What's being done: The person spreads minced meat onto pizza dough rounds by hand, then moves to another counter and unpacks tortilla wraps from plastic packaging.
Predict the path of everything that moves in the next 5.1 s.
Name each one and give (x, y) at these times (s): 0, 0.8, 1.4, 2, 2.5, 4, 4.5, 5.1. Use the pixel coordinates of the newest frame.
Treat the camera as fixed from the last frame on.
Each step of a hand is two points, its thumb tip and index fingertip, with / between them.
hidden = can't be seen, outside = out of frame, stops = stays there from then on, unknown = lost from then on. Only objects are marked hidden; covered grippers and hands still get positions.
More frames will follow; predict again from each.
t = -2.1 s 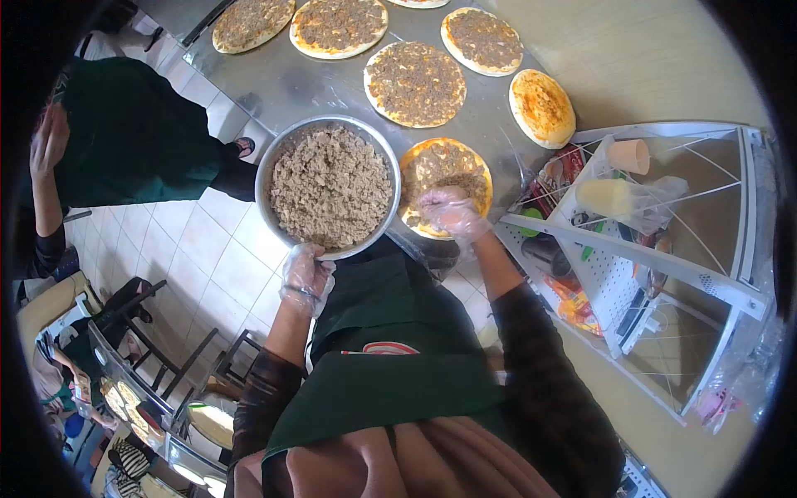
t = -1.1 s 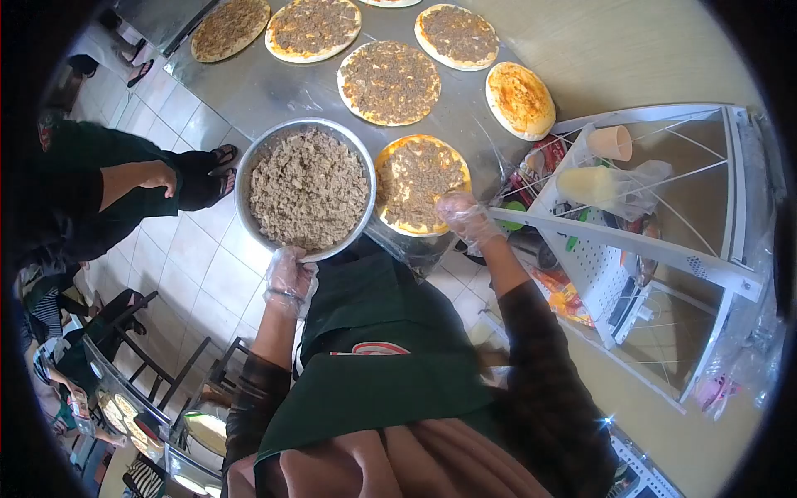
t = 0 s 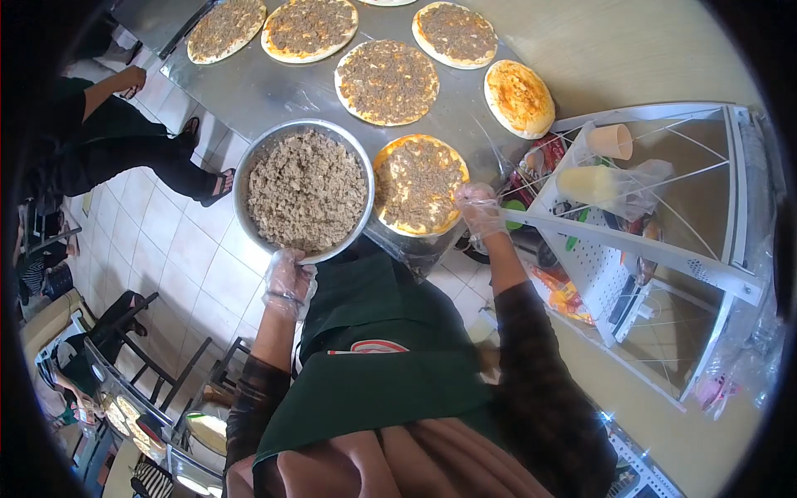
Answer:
metal bowl of minced meat: (304, 190) (304, 191) (304, 191) (303, 191) (302, 189) (294, 165) (296, 159) (295, 159)
left hand: (299, 252)/(294, 250) (298, 251)/(293, 249) (299, 252)/(294, 250) (299, 252)/(295, 251) (300, 250)/(303, 245) (267, 224)/(275, 211) (278, 220)/(279, 202) (279, 213)/(283, 199)
right hand: (460, 196)/(463, 198) (451, 160)/(454, 159) (413, 175)/(414, 175) (405, 177)/(404, 174) (333, 222)/(330, 202) (278, 183)/(275, 159) (536, 72)/(530, 70) (536, 95)/(535, 94)

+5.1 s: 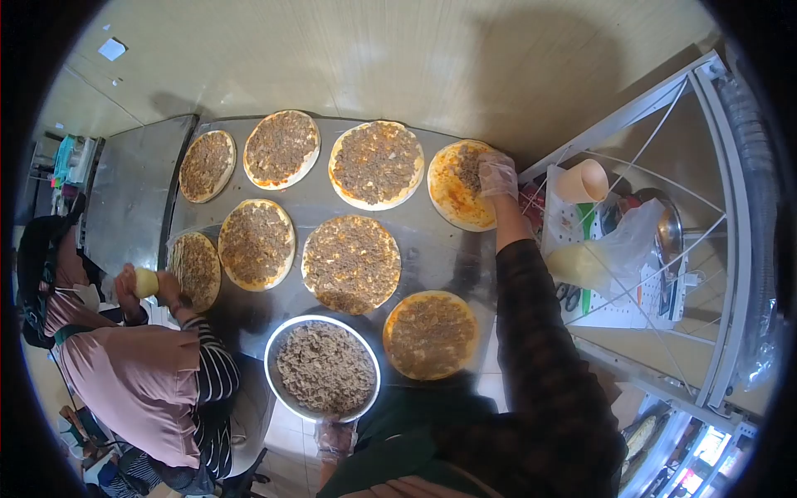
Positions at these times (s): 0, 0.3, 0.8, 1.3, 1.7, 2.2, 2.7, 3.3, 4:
right hand: (484, 171)/(483, 168) (483, 194)/(483, 184) (497, 183)/(497, 178) (498, 176)/(501, 180) (461, 172)/(465, 169) (476, 203)/(474, 197) (488, 203)/(485, 200) (485, 184)/(480, 182) (477, 151)/(480, 150)

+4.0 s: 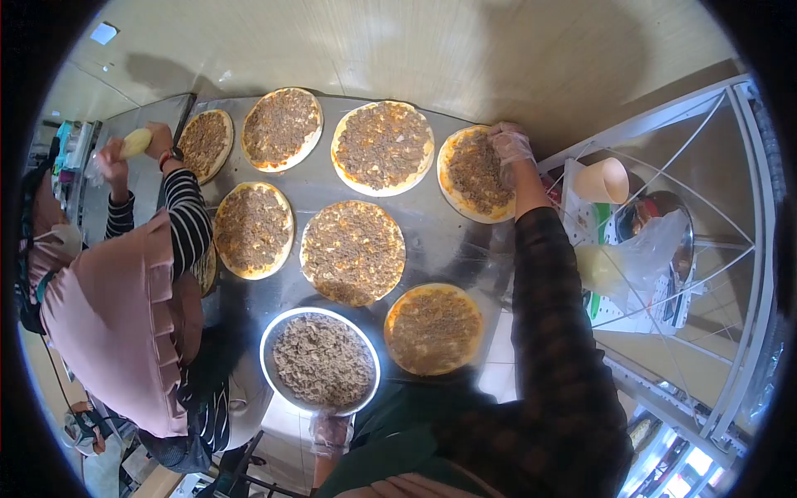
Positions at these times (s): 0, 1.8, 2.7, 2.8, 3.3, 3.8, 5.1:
right hand: (491, 139)/(494, 137) (320, 393)/(320, 389) (403, 318)/(400, 307) (466, 243)/(467, 233) (498, 189)/(499, 187) (463, 188)/(466, 188) (519, 149)/(526, 148)

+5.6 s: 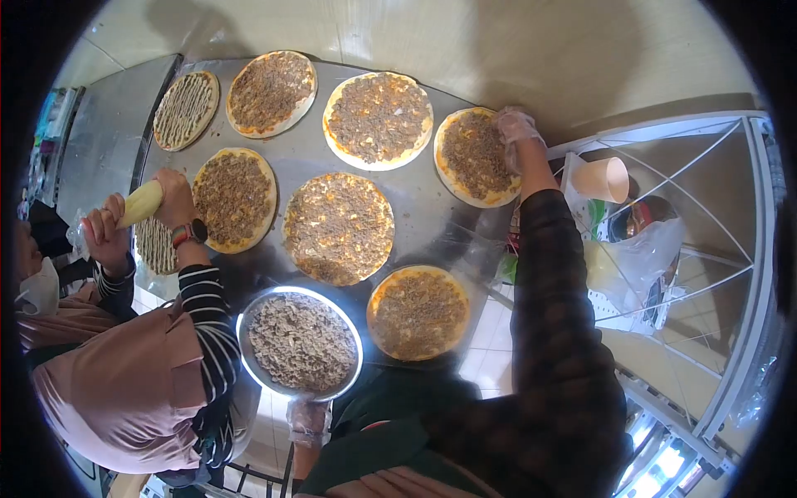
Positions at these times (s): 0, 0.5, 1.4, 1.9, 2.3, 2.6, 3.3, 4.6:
right hand: (499, 132)/(496, 124) (495, 131)/(497, 128) (500, 180)/(497, 177) (490, 170)/(487, 165) (484, 190)/(483, 187) (478, 187)/(478, 185) (429, 210)/(426, 204) (520, 137)/(521, 134)

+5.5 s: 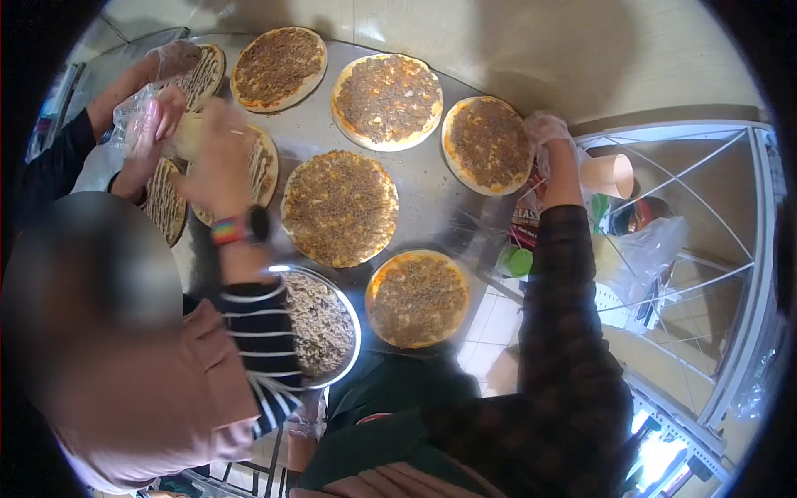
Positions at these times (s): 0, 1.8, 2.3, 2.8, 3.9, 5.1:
metal bowl of minced meat: (304, 327) (303, 344) (342, 416) (351, 429) outside (54, 336)
left hand: (298, 340)/(286, 328) (312, 388)/(315, 378) (337, 439)/(337, 437) (360, 454)/(358, 450) outside (82, 404)/(83, 399)
right hand: (524, 128)/(526, 128) (365, 387)/(349, 350) (421, 441)/(433, 423) (446, 444)/(442, 435) (235, 493)/(237, 484) (64, 345)/(63, 343)

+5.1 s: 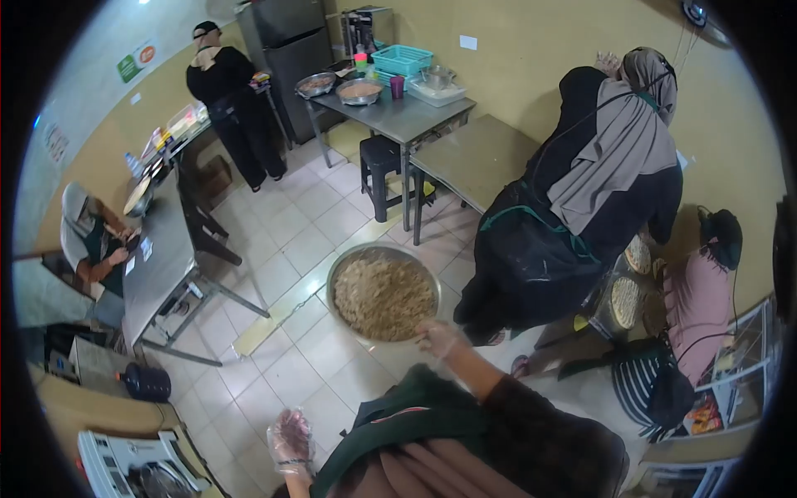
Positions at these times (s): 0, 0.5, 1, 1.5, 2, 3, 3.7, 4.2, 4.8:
metal bowl of minced meat: (382, 294) (452, 179) (489, 173) (491, 160) stops
left hand: (278, 417)/(289, 412) (275, 254)/(286, 256) (321, 136)/(336, 140) (377, 86)/(394, 94) (352, 148)/(342, 160) (268, 143)/(265, 153) (274, 122)/(277, 128) (332, 100)/(338, 105) (355, 112)/(369, 113)
right hand: (419, 327)/(421, 324) (450, 202)/(455, 201) (482, 186)/(481, 187) (445, 114)/(442, 109) (361, 124)/(372, 106) (272, 129)/(272, 133) (270, 112)/(275, 111) (293, 162)/(296, 167) (367, 153)/(372, 158)

